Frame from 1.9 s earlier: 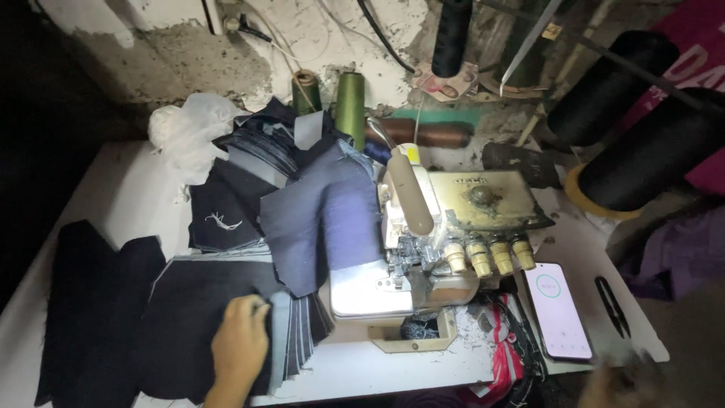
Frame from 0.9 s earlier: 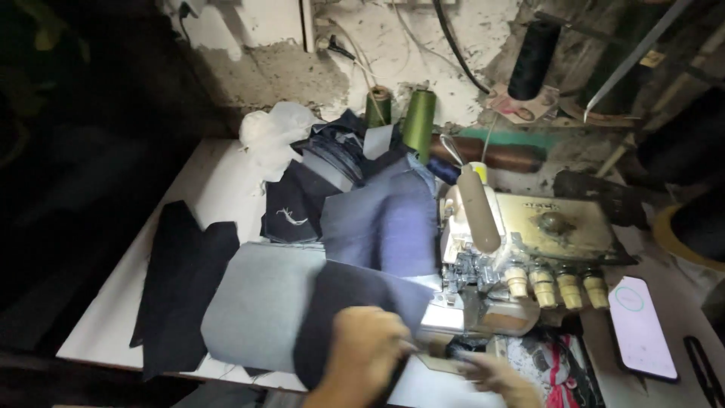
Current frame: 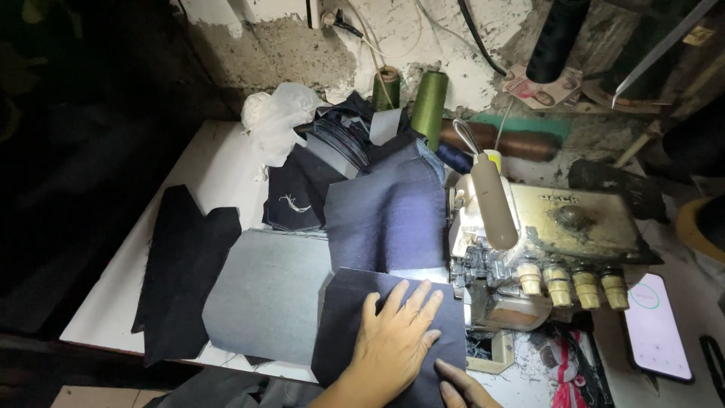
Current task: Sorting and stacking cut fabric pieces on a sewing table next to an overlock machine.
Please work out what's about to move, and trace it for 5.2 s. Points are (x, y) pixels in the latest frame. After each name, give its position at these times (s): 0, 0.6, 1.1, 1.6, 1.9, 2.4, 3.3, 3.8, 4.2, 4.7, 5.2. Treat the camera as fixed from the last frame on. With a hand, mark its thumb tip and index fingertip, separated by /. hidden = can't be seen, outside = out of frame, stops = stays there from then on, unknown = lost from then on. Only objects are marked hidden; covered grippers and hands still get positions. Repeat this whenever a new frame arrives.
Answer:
dark denim pocket piece: (387, 338) (395, 321) (397, 262) (402, 231) (407, 227) stops
dark denim pocket piece: (267, 297) (267, 297) (267, 297) (267, 297) (267, 297) (266, 302) (390, 343) (395, 338) (398, 333) (395, 328) (400, 294)
dark denim pocket piece: (385, 218) (385, 218) (385, 218) (385, 218) (385, 170) (384, 177) stops
left hand: (438, 333)/(439, 293) (431, 344)/(439, 321) (427, 286)/(430, 253) (428, 242)/(428, 215) (418, 206)/(424, 180) (302, 377)/(309, 337) (414, 299)/(436, 301) (425, 300)/(447, 303) (433, 291)/(446, 285) (434, 355)/(435, 325) (438, 324)/(432, 275)
right hand: (443, 387)/(437, 362) (446, 383)/(434, 364) (441, 333)/(441, 309) (441, 356)/(447, 332) (441, 352)/(447, 338) (436, 357)/(442, 340) (429, 387)/(437, 352) (433, 388)/(423, 368) (436, 380)/(425, 363) (442, 381)/(433, 366) (444, 361)/(439, 339)

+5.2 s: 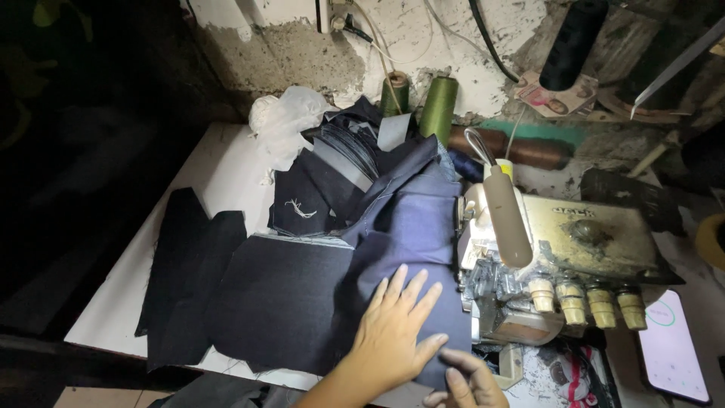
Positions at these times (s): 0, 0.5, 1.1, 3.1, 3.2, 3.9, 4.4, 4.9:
dark denim pocket piece: (406, 306) (403, 259) (397, 239) stops
dark denim pocket piece: (280, 304) (280, 304) (267, 306) (344, 333) (385, 350) (395, 347) (398, 346) (399, 315)
left hand: (444, 338)/(438, 286) (444, 273)/(434, 232) (321, 245)/(321, 235) (416, 345)/(415, 348) (436, 359)/(447, 339) (450, 354)/(451, 307) (450, 346)/(448, 303) (441, 352)/(433, 303)
right hand: (449, 374)/(444, 352) (459, 344)/(458, 318) (472, 370)/(499, 345) (453, 374)/(472, 340) (439, 395)/(471, 364) (443, 407)/(440, 382) (446, 407)/(443, 386) (450, 388)/(446, 367)

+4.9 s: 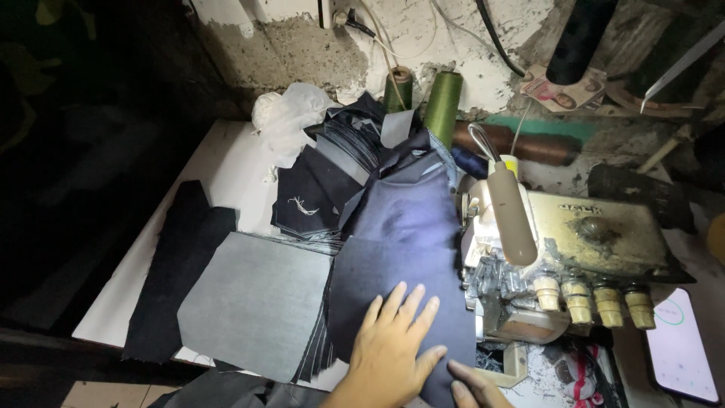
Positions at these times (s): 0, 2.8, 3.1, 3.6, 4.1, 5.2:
dark denim pocket piece: (402, 312) (404, 217) (404, 217) (404, 217) (404, 217) hidden
dark denim pocket piece: (258, 304) (403, 355) (406, 343) (403, 336) (407, 307) (416, 242)
left hand: (445, 350)/(436, 300) (449, 312)/(444, 289) (460, 302)/(448, 278) (442, 366)/(447, 328) (452, 335)/(447, 283) (323, 267)/(304, 253)
right hand: (453, 385)/(449, 364) (438, 400)/(481, 360) (444, 397)/(440, 371) (446, 397)/(437, 379) (455, 375)/(448, 354) (493, 378)/(462, 396)

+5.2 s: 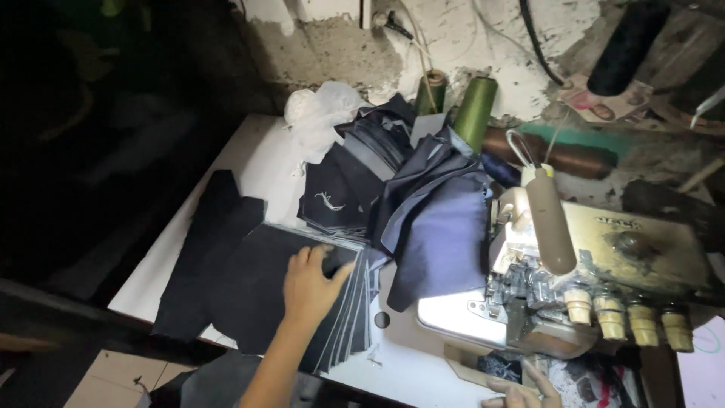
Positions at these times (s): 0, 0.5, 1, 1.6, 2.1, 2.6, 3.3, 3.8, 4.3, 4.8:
dark denim pocket piece: (289, 292) (294, 289) (419, 344) (423, 332) (431, 299) (437, 266) (447, 247) stops
dark denim pocket piece: hidden (288, 293) (288, 293) (288, 293) (288, 293) (288, 293) (288, 293) (279, 293) (418, 365) (430, 347)
left hand: (349, 262)/(331, 247) (331, 276)/(333, 274) (475, 364)/(479, 320) (460, 347)/(474, 326) (472, 316)/(466, 270) (474, 274)/(466, 234) (364, 314)/(354, 312) (281, 355)/(286, 348) (459, 329)/(464, 318) (482, 308)/(477, 293)
right hand: (516, 386)/(481, 401) outside/(440, 374) (465, 407)/(495, 368) (470, 407)/(455, 388) (476, 371)/(477, 344) (486, 349)/(490, 323) (484, 355)/(494, 328) (473, 364)/(489, 328) outside/(499, 366) outside/(459, 384)

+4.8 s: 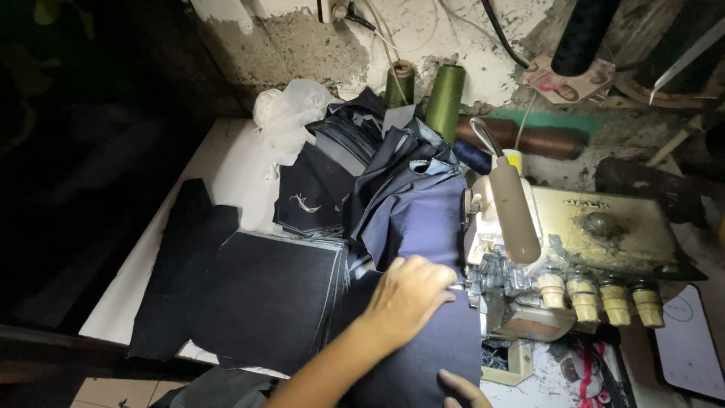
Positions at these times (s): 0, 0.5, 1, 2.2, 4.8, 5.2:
dark denim pocket piece: (408, 342) (406, 299) (403, 241) (385, 257) (411, 226) (411, 226)
dark denim pocket piece: (270, 300) (270, 300) (270, 300) (270, 300) (365, 331) (388, 349)
left hand: (453, 299)/(447, 285) (444, 312)/(441, 266) (442, 249)/(436, 212) (321, 155)/(310, 103) (415, 341)/(424, 332) (443, 359)/(454, 325)
right hand: (446, 399)/(442, 375) (452, 361)/(447, 337) (458, 338)/(460, 309) (454, 359)/(476, 335) (416, 375)/(416, 346) (452, 406)/(450, 386)

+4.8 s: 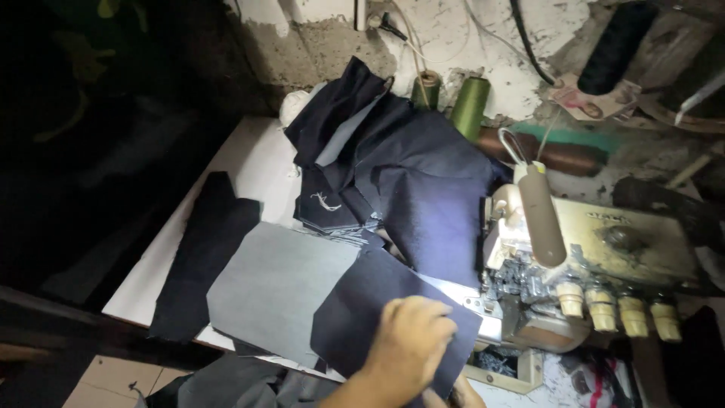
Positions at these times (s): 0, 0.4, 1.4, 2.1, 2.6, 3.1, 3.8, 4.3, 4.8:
dark denim pocket piece: (391, 323) (411, 343) (424, 295) (433, 230) (433, 230) (433, 230) (433, 230) (433, 230) hidden
dark denim pocket piece: (275, 289) (275, 289) (275, 289) (275, 289) (281, 291) (413, 354) (423, 334) (428, 300) (436, 221)
left hand: (440, 335)/(449, 327) (465, 355)/(478, 323) (467, 333)/(467, 289) (370, 283)/(361, 279) (283, 354)/(288, 350) (447, 312)/(454, 311) (476, 300)/(475, 282) (467, 333)/(465, 284) (466, 227)/(458, 194)
right hand: (430, 374)/(430, 346) (467, 405)/(465, 386) unknown

